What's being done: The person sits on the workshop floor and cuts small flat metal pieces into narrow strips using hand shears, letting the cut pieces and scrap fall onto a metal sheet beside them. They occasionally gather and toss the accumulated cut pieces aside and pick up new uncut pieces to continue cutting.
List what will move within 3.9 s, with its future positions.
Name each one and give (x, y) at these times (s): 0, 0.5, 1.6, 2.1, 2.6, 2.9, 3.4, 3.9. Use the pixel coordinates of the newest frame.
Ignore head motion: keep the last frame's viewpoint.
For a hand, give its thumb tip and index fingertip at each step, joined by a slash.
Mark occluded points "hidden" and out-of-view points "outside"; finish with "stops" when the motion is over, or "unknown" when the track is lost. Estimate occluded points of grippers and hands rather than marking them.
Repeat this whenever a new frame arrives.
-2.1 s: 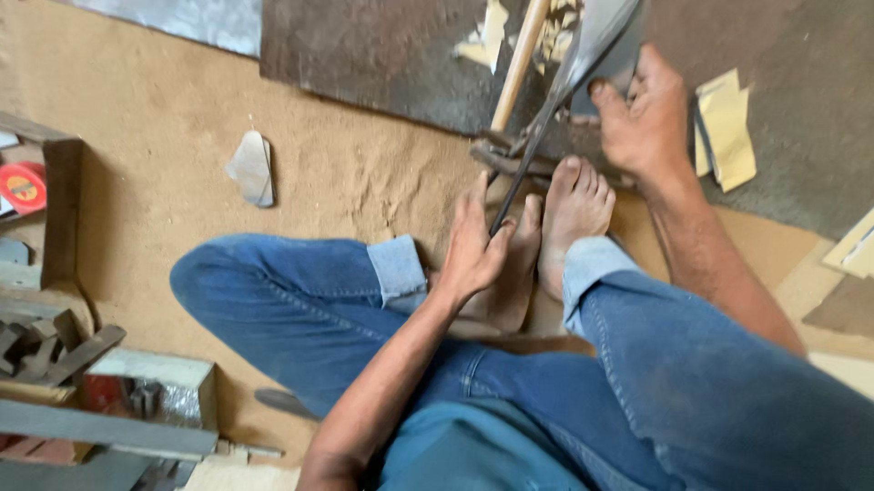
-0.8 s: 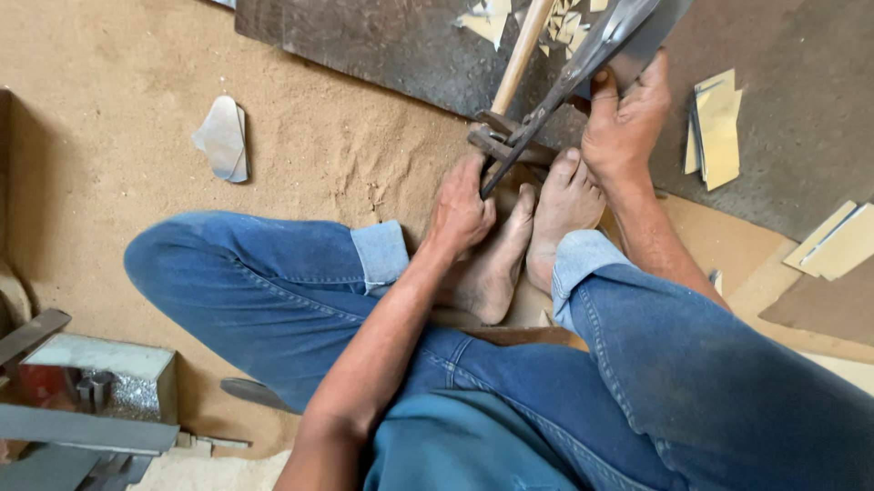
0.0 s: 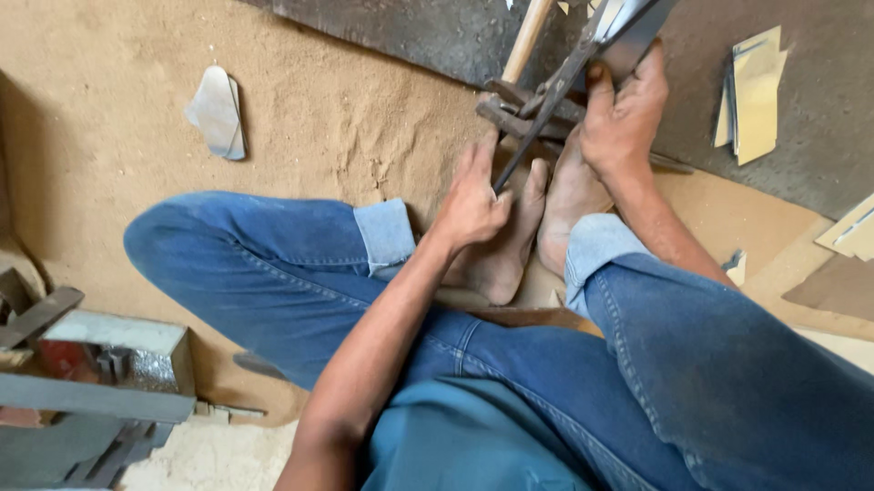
large iron hand shears: (567, 75) (569, 66) (572, 51) stops
small metal piece with rounded ends: (634, 41) (643, 40) (706, 11) (696, 23) outside outside outside outside
left hand: (508, 192)/(489, 127) (500, 187)/(490, 132) (497, 179)/(483, 124) (498, 187)/(481, 124) (494, 179)/(490, 132) (498, 183)/(484, 130) (502, 185)/(485, 124) (499, 167)/(490, 137)
right hand: (596, 60)/(612, 33) (629, 69)/(631, 43) (682, 27)/(670, 16) (670, 27)/(663, 25) outside outside outside outside

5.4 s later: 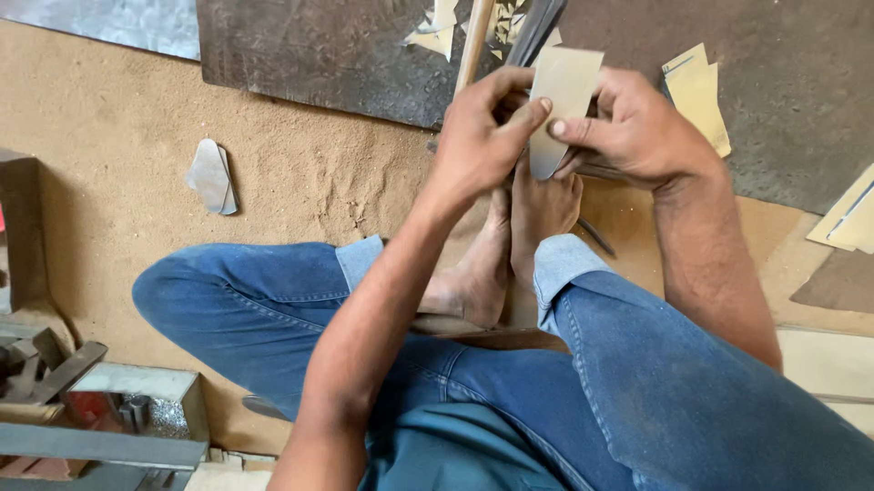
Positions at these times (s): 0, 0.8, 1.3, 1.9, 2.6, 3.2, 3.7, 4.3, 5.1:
large iron hand shears: (519, 57) (514, 80) (514, 97) (518, 88) (520, 94) (515, 105) (516, 96) stops
small metal piece with rounded ends: (563, 109) (588, 12) (573, 40) (576, 35) (576, 39) (566, 76) (588, 46) (581, 60) (583, 24)
left hand: (539, 112)/(535, 95) (466, 222)/(464, 200) (475, 218)/(451, 170) (469, 198)/(458, 164) (470, 205)/(457, 165) (471, 215)/(457, 166) (464, 202)/(458, 172) (473, 215)/(451, 164) (470, 209)/(451, 163)
right hand: (564, 119)/(549, 102) (569, 40)/(576, 21) (555, 60)/(560, 39) (556, 58)/(560, 41) (550, 71)/(554, 59) (560, 87)/(561, 82) (598, 63)/(590, 49) (582, 79)/(575, 75) outside/(593, 5)

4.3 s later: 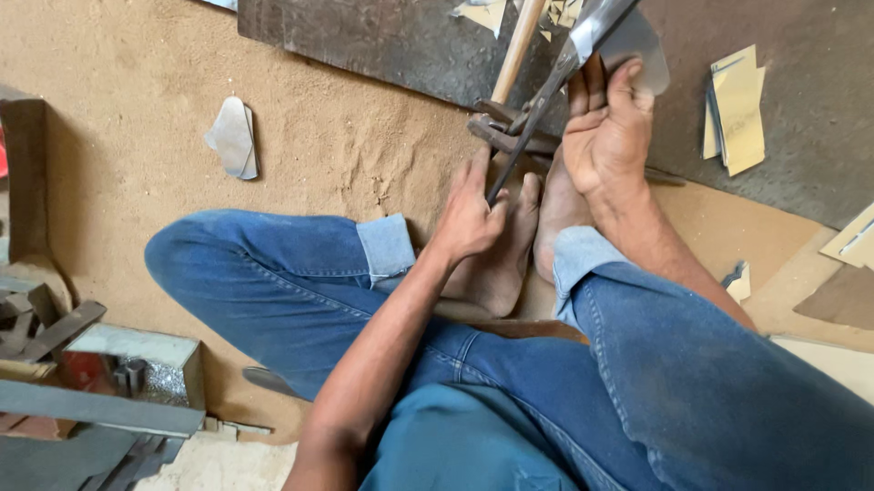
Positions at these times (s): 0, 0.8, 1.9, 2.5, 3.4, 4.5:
large iron hand shears: (550, 87) (554, 81) (553, 86) (552, 74) (559, 63) (559, 63)
small metal piece with rounded ends: (634, 49) (654, 9) (639, 24) (635, 5) (578, 114) (211, 126)
left hand: (498, 201)/(480, 147) (494, 195)/(480, 146) (490, 180)/(484, 141) (500, 190)/(480, 146) (540, 150)/(539, 92) (227, 145)/(182, 115)
right hand: (632, 70)/(625, 65) outside outside/(647, 14) (622, 26)/(616, 15) (568, 126)/(563, 129) (605, 143)/(607, 129)

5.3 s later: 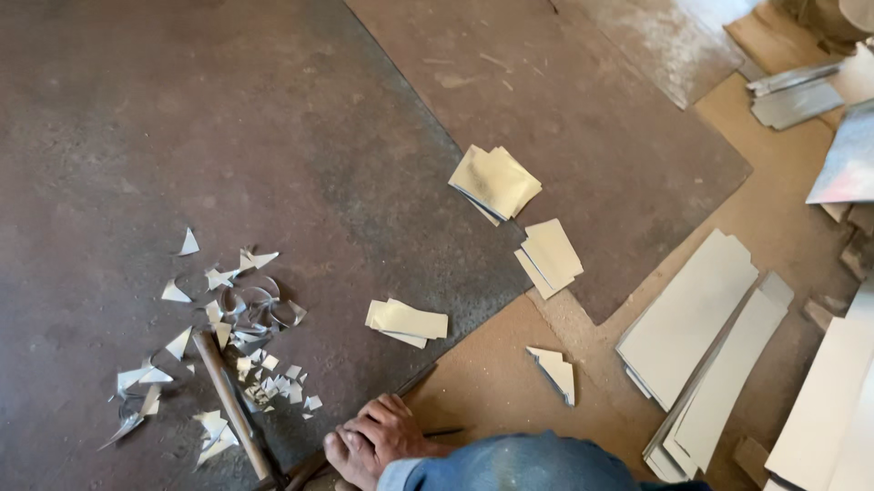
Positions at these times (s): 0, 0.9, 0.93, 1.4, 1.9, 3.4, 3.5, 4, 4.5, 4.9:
pair of rectangular metal blanks: (412, 321) (412, 321) (412, 321) (412, 321) (412, 321) (412, 321) (412, 321) (401, 316) (363, 389) (391, 396)
left hand: (322, 435)/(326, 418) (342, 424)/(342, 407) (344, 422)/(345, 405) (322, 458)/(319, 437) (380, 469)/(364, 443) (389, 419)/(371, 395) (391, 416)/(372, 392) (390, 411)/(372, 389) (369, 402)/(369, 397) (385, 397)/(387, 392)
right hand: (347, 430)/(347, 420) (334, 448)/(331, 431) (334, 448)/(331, 430) (334, 447)/(333, 430) (351, 440)/(341, 426) (413, 344)/(412, 302) (412, 342)/(407, 303) (413, 338)/(420, 299) (379, 415)/(374, 373) (379, 353)/(353, 356)

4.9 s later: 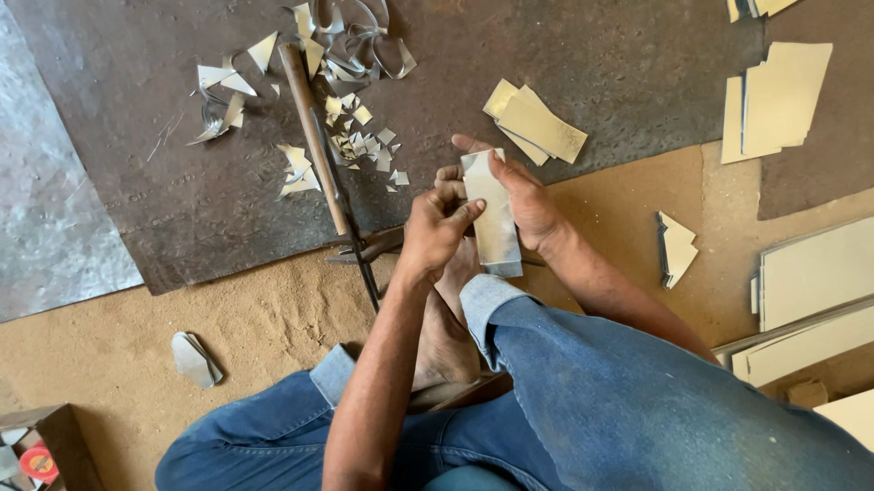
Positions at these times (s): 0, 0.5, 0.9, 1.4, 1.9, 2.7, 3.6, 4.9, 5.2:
large iron hand shears: (343, 202) (343, 202) (343, 202) (343, 202) (343, 202) (343, 202) (343, 202) (377, 186) (381, 182)
pair of rectangular metal blanks: (492, 211) (453, 188) (421, 172) (499, 220) (482, 182) (454, 172) (352, 202) (319, 155) (308, 157)
left hand: (479, 204)/(483, 200) (437, 186)/(428, 171) (401, 173)/(388, 162) (470, 203)/(464, 183) (450, 226)/(441, 200) (470, 227)/(426, 178) (335, 225)/(304, 174) (406, 281)/(371, 257) (404, 279)/(380, 257)
right hand: (495, 157)/(459, 145) (493, 230)/(480, 217) (554, 180)/(547, 167) (483, 166)/(456, 152) (519, 101)/(488, 99) (515, 117)/(482, 119) (396, 183)/(383, 158) (385, 118)/(398, 130) (369, 123)/(378, 131)

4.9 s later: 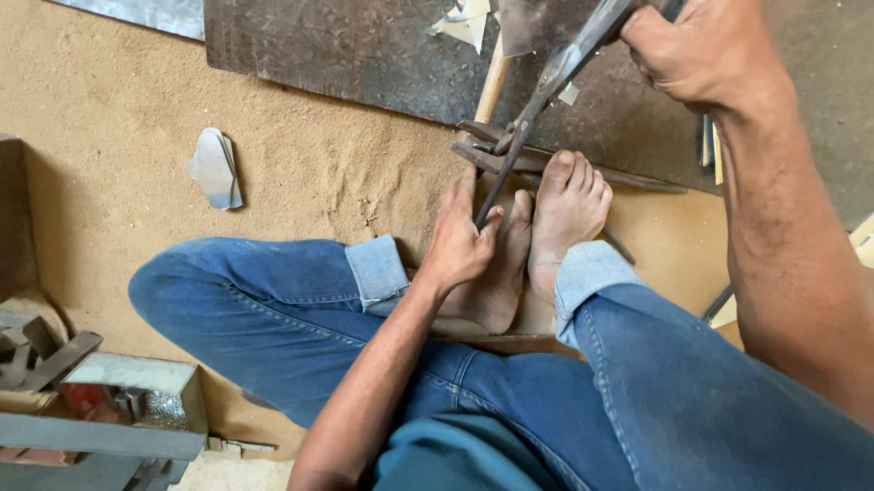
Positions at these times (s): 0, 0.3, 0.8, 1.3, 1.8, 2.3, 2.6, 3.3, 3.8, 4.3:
large iron hand shears: (544, 93) (547, 91) (549, 81) (540, 95) (543, 83) (540, 81) (556, 60) (547, 73) (547, 73) (548, 81)
pair of rectangular metal blanks: (560, 19) (562, 16) (581, 1) (588, 18) (605, 11) (573, 8) (581, 52) (601, 166) (646, 88) outside
left hand: (496, 212)/(468, 165) (491, 208)/(478, 171) (486, 203)/(473, 164) (495, 219)/(471, 167) (490, 208)/(469, 157) (489, 210)/(471, 157) (518, 179)/(488, 111) (572, 167)/(566, 171) (499, 160)/(469, 83) (485, 220)/(481, 189)
right hand: (635, 18)/(638, 45) (627, 14)/(625, 31) outside/(645, 6) (607, 31)/(639, 7) (598, 38)/(632, 16) (598, 24)/outside outside (653, 160)/(693, 78) (664, 102)/(668, 57) outside

